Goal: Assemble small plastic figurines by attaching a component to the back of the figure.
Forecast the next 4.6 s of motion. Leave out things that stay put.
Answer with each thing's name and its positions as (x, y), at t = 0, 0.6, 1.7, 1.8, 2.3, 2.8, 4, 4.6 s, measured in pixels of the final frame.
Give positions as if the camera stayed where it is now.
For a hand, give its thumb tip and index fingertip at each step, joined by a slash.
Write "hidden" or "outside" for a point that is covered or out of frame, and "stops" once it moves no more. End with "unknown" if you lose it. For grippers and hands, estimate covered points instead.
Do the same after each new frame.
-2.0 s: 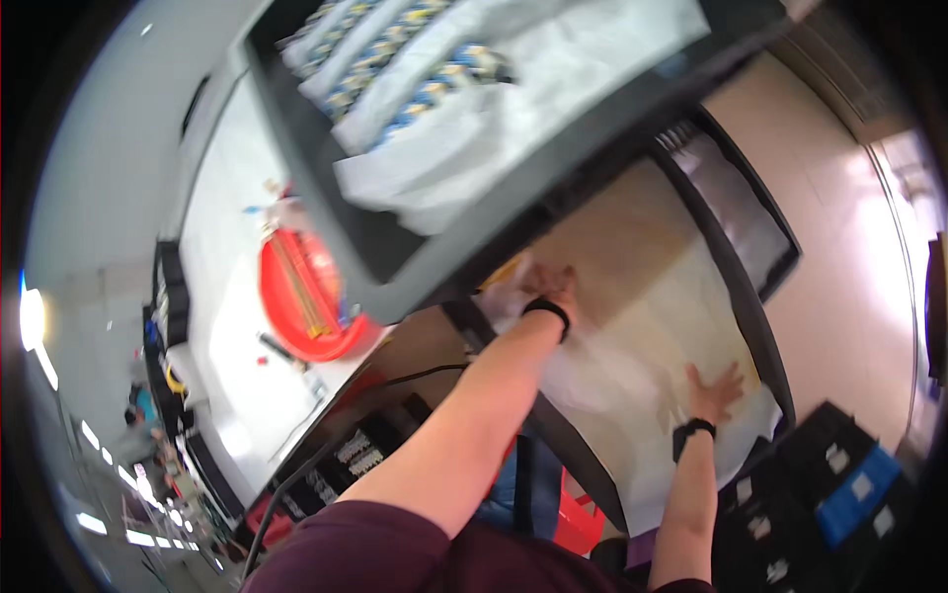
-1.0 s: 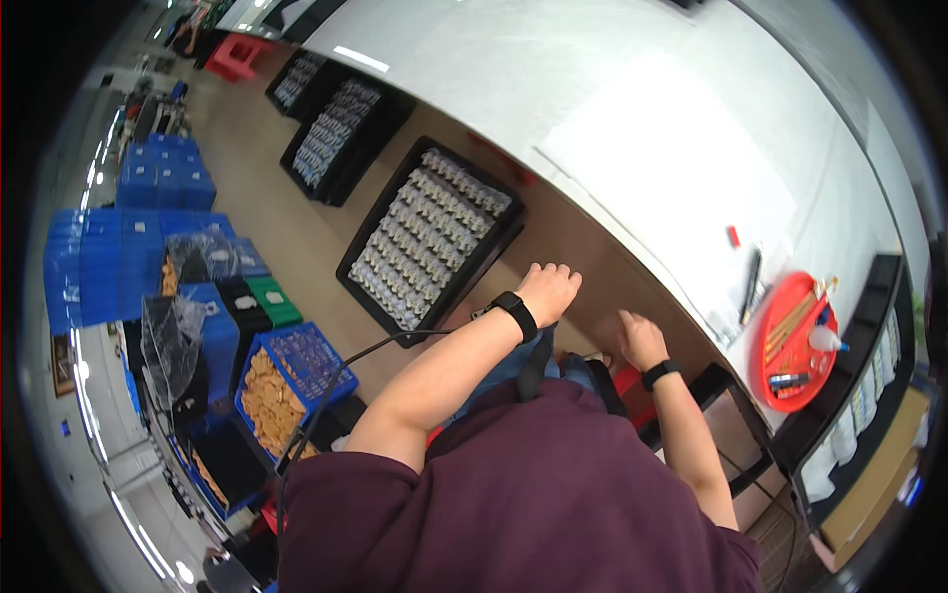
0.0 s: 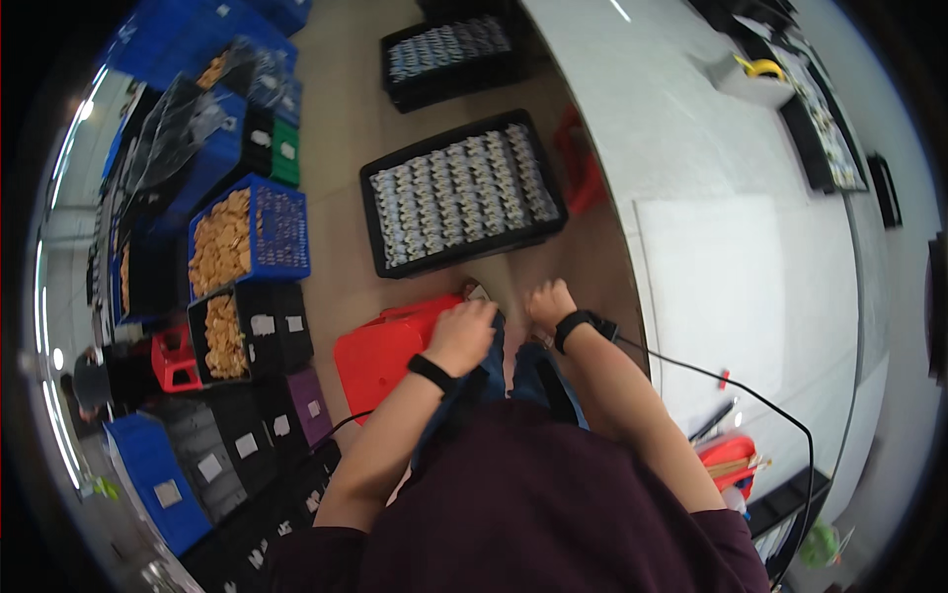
black tray full of figurines in rows: (461, 194) (461, 194) (470, 203) (476, 205) (446, 160) (383, 196) (824, 348) (817, 350)
left hand: (490, 332)/(492, 309) (395, 320)/(392, 317) (379, 277)/(374, 279) (377, 290)/(379, 285) (312, 161)/(317, 158) (198, 205)/(206, 196) (839, 246)/(834, 243) (838, 236)/(829, 235)
right hand: (533, 307)/(536, 303) (536, 264)/(536, 258) (542, 166)/(560, 173) (533, 158)/(546, 169) (538, 105)/(547, 127) (632, 228)/(623, 229) (863, 476)/(855, 475) (868, 470)/(860, 466)

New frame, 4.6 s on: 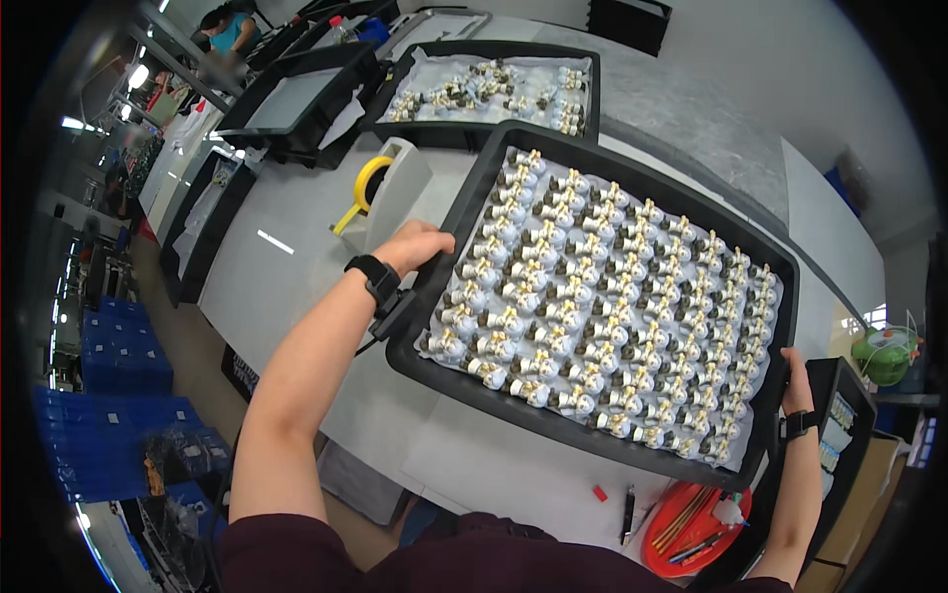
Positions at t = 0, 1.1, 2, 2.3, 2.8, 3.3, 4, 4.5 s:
black tray full of figurines in rows: (607, 304) (594, 287) stops
black tray with a few loose figurines: (489, 93) (508, 77) (680, 132) (659, 115) stops
empty black tray with a gray liner: (296, 96) (296, 96) (296, 96) (296, 96) (312, 104) (259, 129) (196, 219) (200, 218)
left hand: (450, 245)/(448, 250) (475, 303)/(464, 269) (461, 361)/(449, 312) (322, 227)/(310, 190) (277, 139)/(269, 158) (188, 224)/(193, 225) (165, 274)/(171, 277) (165, 272)/(170, 273)
right hand: (794, 342)/(781, 344) (604, 60)/(610, 58) (768, 167)/(777, 156) (697, 165)/(688, 117) (699, 445)/(728, 419) (620, 371)/(644, 345) (580, 349)/(604, 325) (596, 377)/(617, 352)

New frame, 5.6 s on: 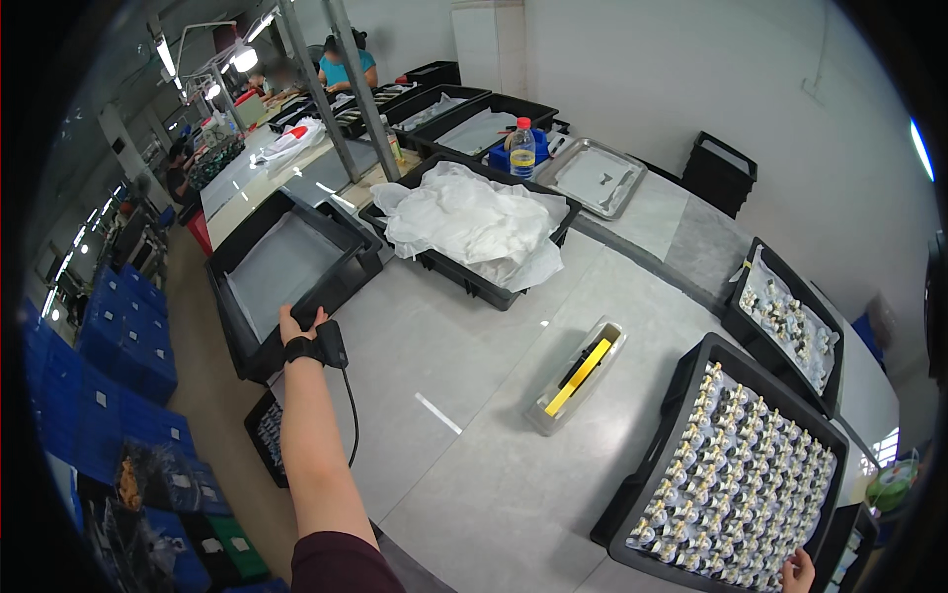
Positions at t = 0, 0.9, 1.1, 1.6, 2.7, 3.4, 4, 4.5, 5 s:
empty black tray with a gray liner: (289, 274) (392, 459) (399, 447) (424, 434) stops
white tissue paper sheet: (467, 218) (467, 218) (467, 218) (467, 218) (467, 218) (498, 199) (507, 220) (482, 208) (392, 132)
left hand: (290, 302)/(302, 313) (306, 547)/(311, 538) (306, 534)/(312, 528) (281, 436)/(260, 413) (467, 242)/(461, 229) (458, 187)/(451, 185) (481, 189)/(475, 189) (412, 140)/(411, 142) (298, 142)/(303, 134)
right hand: (787, 567)/(798, 551) (759, 577)/(768, 559) (754, 582)/(765, 565) (807, 556)/(786, 565) (803, 541)/(797, 544) (799, 535)/(792, 539) (580, 313)/(564, 282) (526, 256)/(524, 250) (529, 255)/(530, 223)

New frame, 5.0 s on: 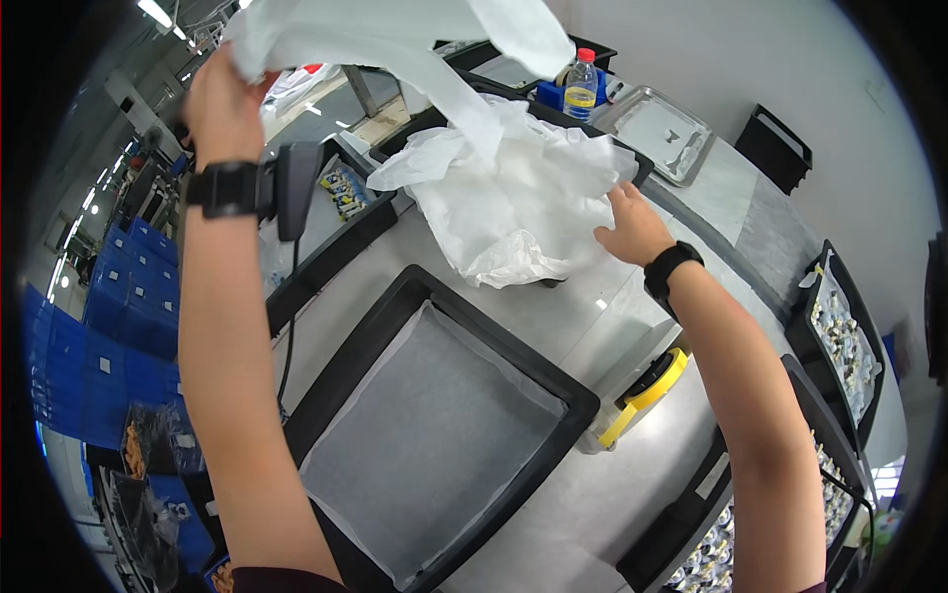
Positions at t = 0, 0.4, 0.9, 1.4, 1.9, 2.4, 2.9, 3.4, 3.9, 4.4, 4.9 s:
white tissue paper sheet: (407, 37) (476, 229) (443, 412) (401, 486) (418, 464) (427, 503) (450, 501) (465, 515) (458, 523) (428, 448) (428, 467)
left hand: (243, 50)/(256, 39) (379, 430)/(378, 419) (255, 496)/(317, 481) (310, 544)/(300, 509) (365, 455)/(347, 438) (378, 432)/(399, 437) (365, 413)/(376, 382) (404, 409)/(409, 419) (389, 418)/(416, 403) (358, 372)/(367, 347) (426, 434)/(418, 390)
right hand: (605, 228)/(607, 182) (663, 213)/(536, 224) (356, 572)/(350, 494) (473, 536)/(471, 492) outside/(411, 582) outside outside outside outside (384, 588)/(372, 574) (490, 488)/(476, 438)

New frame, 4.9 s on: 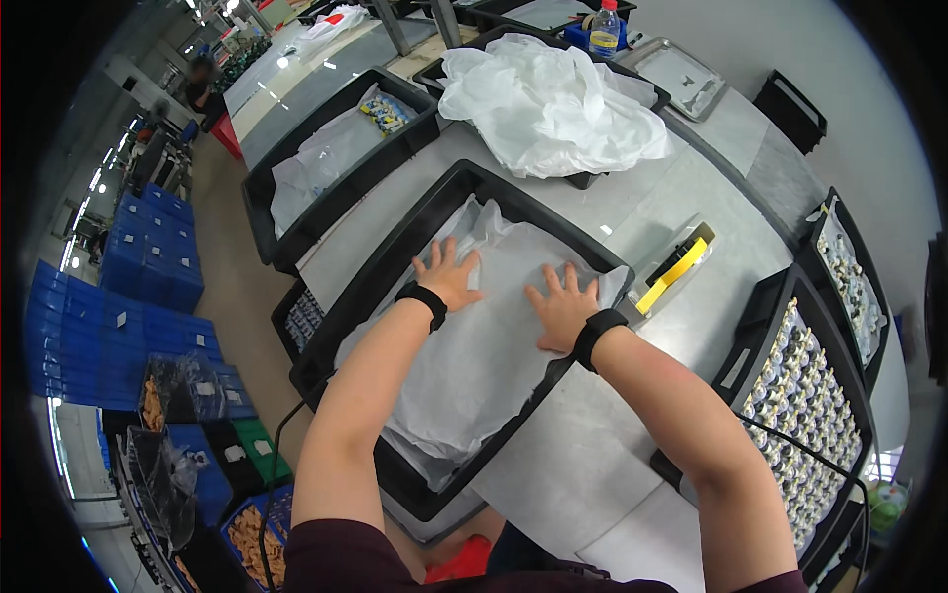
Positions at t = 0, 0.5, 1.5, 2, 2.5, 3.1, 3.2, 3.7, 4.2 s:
white tissue paper sheet: (477, 341) (474, 341) (449, 354) (452, 313) stops
red plastic stool: (462, 560) (462, 560) (462, 560) (462, 560) (462, 560) (462, 560) outside outside outside
left hand: (484, 293)/(477, 253) (494, 280)/(472, 232) (434, 497)/(443, 470) (478, 505)/(473, 455) (474, 505)/(488, 454) outside/(704, 579) outside/(700, 591) outside/(698, 582) (664, 575)/(683, 568)
right hand: (547, 339)/(534, 289) (555, 340)/(540, 289) (552, 367)/(544, 316) (545, 324)/(549, 304) (827, 499)/(841, 473) outside outside (611, 560)/(615, 552) outside

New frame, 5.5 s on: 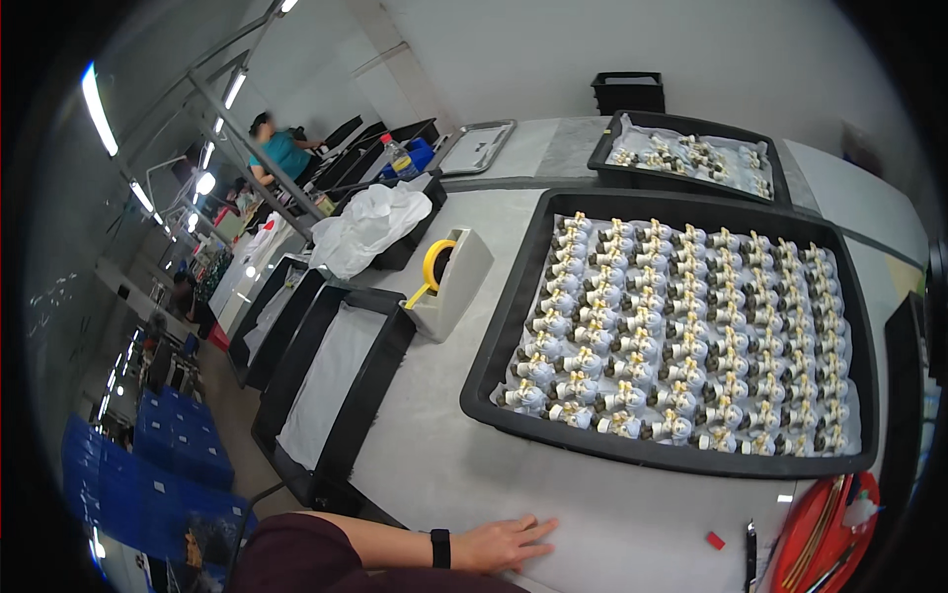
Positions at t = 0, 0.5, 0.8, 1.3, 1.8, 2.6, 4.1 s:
black tray full of figurines in rows: (684, 334) (684, 334) (684, 334) (684, 334) (684, 334) (735, 350) (759, 376)
left hand: (517, 569)/(550, 547) (530, 572)/(560, 548) (519, 578)/(547, 563) outside outside (553, 408)/(540, 391) (680, 437)/(725, 392)
right hand: (677, 540)/(685, 528) (709, 541)/(713, 533) (696, 563)/(700, 553) outside outside outside outside

